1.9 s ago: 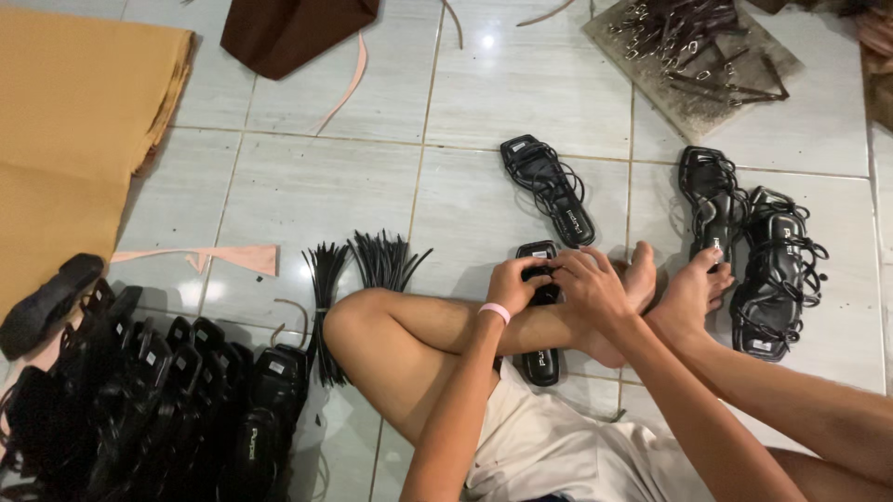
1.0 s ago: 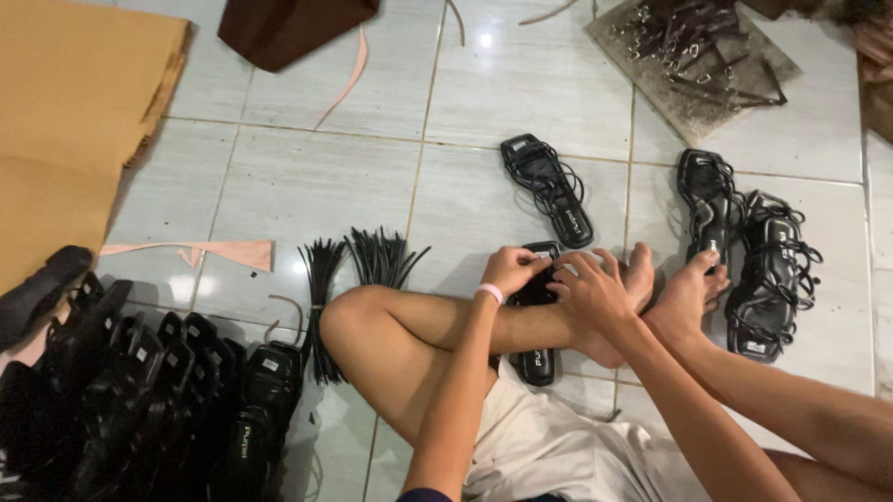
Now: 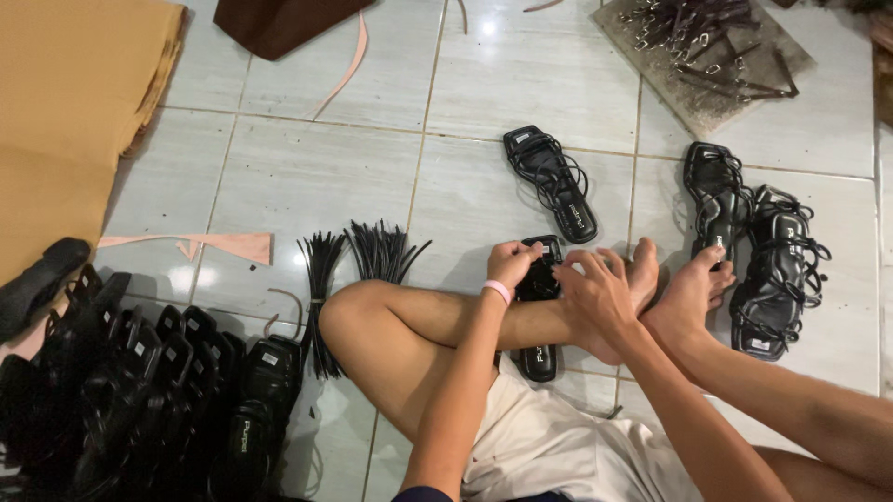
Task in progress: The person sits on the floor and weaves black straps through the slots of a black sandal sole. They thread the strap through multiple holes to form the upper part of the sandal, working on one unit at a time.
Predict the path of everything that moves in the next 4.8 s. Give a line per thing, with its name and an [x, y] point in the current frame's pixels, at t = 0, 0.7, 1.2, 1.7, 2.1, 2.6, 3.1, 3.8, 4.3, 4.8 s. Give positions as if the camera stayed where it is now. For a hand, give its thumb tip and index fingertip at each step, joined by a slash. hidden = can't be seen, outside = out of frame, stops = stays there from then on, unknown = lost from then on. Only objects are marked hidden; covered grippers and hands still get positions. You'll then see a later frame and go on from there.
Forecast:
left hand: [540, 245]/[532, 260] [533, 244]/[529, 258] [534, 271]/[532, 236] [551, 282]/[555, 253] [554, 274]/[556, 259] [543, 283]/[552, 251] [542, 283]/[549, 251] [542, 279]/[541, 257] [536, 278]/[539, 259] [545, 282]/[542, 241]
right hand: [564, 288]/[555, 271] [546, 271]/[543, 259] [575, 263]/[564, 249] [571, 264]/[561, 251] [573, 262]/[564, 253] [572, 251]/[566, 243] [565, 269]/[567, 262] [556, 267]/[547, 255] [565, 271]/[555, 255] [579, 272]/[563, 242]

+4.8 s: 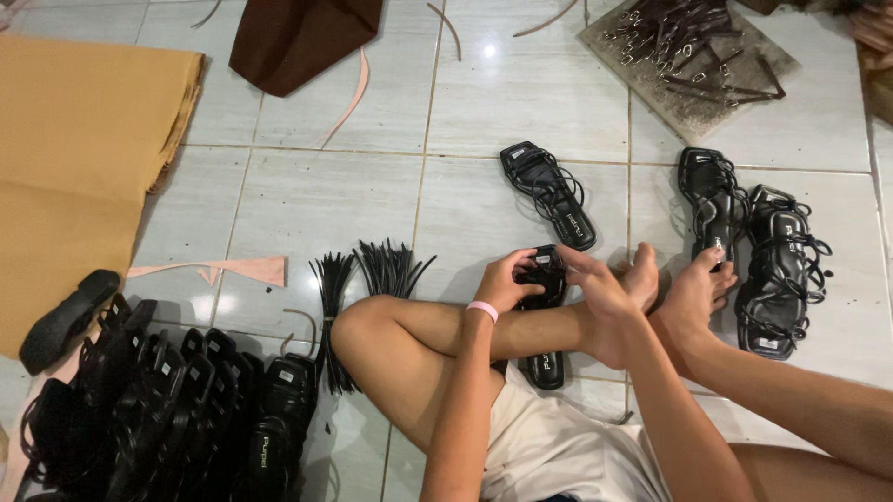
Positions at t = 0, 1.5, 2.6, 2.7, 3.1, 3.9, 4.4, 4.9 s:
left hand: [541, 290]/[536, 251] [518, 264]/[521, 236] [540, 297]/[534, 283] [542, 297]/[539, 279] [543, 295]/[537, 283] [519, 274]/[515, 257] [518, 263]/[518, 248] [523, 265]/[521, 245]
right hand: [575, 280]/[558, 252] [568, 262]/[561, 245] [558, 294]/[551, 284] [560, 293]/[552, 284] [561, 294]/[554, 284] [565, 279]/[556, 263] [554, 265]/[551, 241] [553, 256]/[552, 246]

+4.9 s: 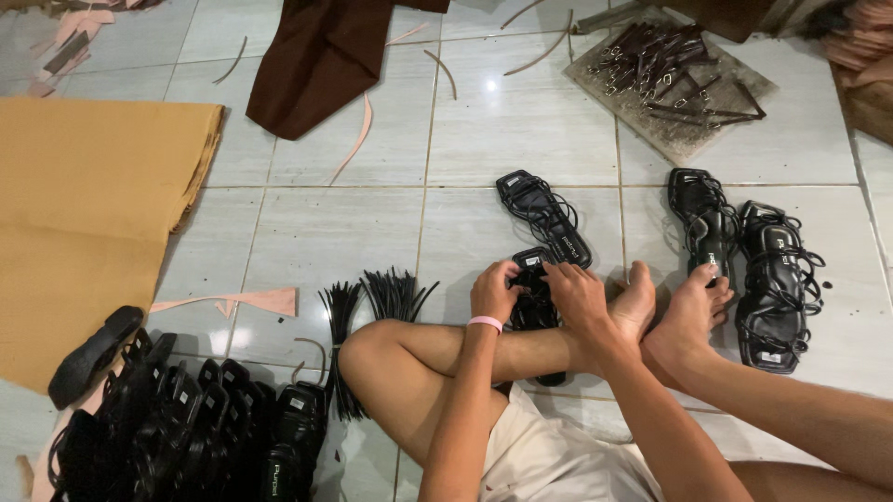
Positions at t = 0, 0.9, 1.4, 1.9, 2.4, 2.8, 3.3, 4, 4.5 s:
black strappy sandal: [534, 308] [537, 306] [538, 306] [537, 299] [536, 295] [544, 294] [595, 288] [764, 288] [687, 271]
left hand: [521, 287]/[517, 267] [526, 282]/[530, 263] [533, 285]/[529, 262] [509, 275]/[503, 264] [512, 287]/[505, 277] [516, 276]/[513, 266] [570, 255]/[583, 241] [461, 292]/[457, 280] [461, 318]/[457, 309]
right hand: [548, 277]/[547, 267] [546, 269]/[545, 261] [548, 270]/[546, 260] [567, 275]/[559, 257] [557, 279]/[552, 254] [559, 271]/[558, 255] [623, 254]/[606, 224] [798, 334]/[788, 317] [712, 316]/[704, 311]

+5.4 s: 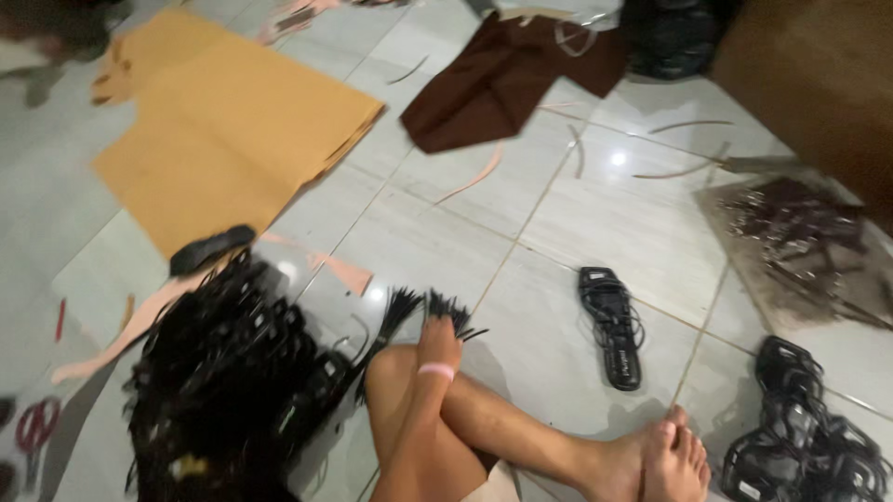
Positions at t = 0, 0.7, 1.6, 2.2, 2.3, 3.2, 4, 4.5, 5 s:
black strappy sandal: [611, 326] [580, 338] [552, 364] [568, 352] [568, 352] [579, 357] [580, 356] [577, 355] [571, 358]
thin black strap: hidden hidden [491, 312] [605, 362] [612, 357] [611, 326] [599, 332] [588, 366] [579, 352]
left hand: [458, 339]/[449, 328] [442, 309]/[442, 309] [479, 289]/[477, 284] [586, 375]/[579, 373] [589, 377]/[578, 368] [560, 384]/[581, 376] [576, 398]/[583, 394] [583, 386]/[586, 382] [584, 388]/[578, 385]
right hand: [673, 426]/[703, 422] [587, 380]/[609, 359] [561, 415]/[571, 409] [600, 368]/[590, 371] [608, 366]/[597, 367] [601, 343]/[593, 337] [595, 345]/[589, 336] [595, 368]/[591, 358] [726, 497]/[719, 489]

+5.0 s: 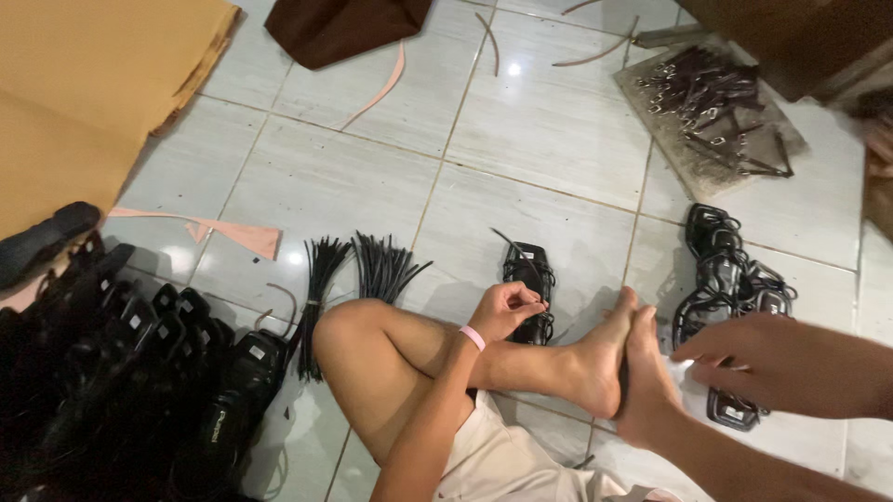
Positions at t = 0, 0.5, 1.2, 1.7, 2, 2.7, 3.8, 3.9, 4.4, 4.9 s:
thin black strap: [532, 273] [577, 354] [579, 364] [550, 333] [544, 328] [543, 329] [571, 316] [576, 315] [609, 332] [606, 326]
left hand: [542, 307]/[535, 306] [553, 317]/[548, 317] [549, 311]/[540, 310] [556, 308]/[547, 308] [557, 304]/[547, 305] [558, 302]/[552, 304] stops
right hand: [698, 375]/[686, 367] [581, 343]/[567, 345] [580, 377]/[571, 369] [547, 351]/[549, 350] [543, 344]/[539, 341] [536, 354]/[535, 338] [575, 319]/[583, 304] [567, 319]/[574, 310] [659, 352]/[658, 359] [662, 360]/[649, 351]

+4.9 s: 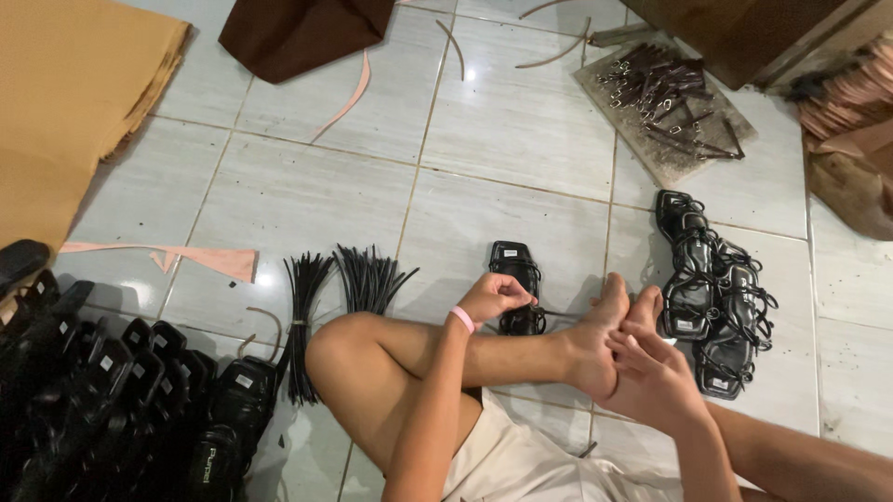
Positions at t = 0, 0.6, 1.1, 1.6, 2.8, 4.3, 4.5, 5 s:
thin black strap: [575, 318] [571, 306] [568, 322] [567, 309] [567, 319] [544, 331] stops
left hand: [529, 300]/[527, 302] [526, 293]/[525, 298] [525, 295]/[519, 296] [517, 304]/[526, 290] [518, 308]/[526, 295] [527, 319]/[523, 302] stops
right hand: [630, 344]/[616, 337] [550, 310]/[541, 318] [550, 322]/[541, 327] [542, 315]/[533, 321] [542, 322]/[532, 334] [564, 326]/[561, 309] [559, 327]/[550, 313] [558, 328]/[547, 313]

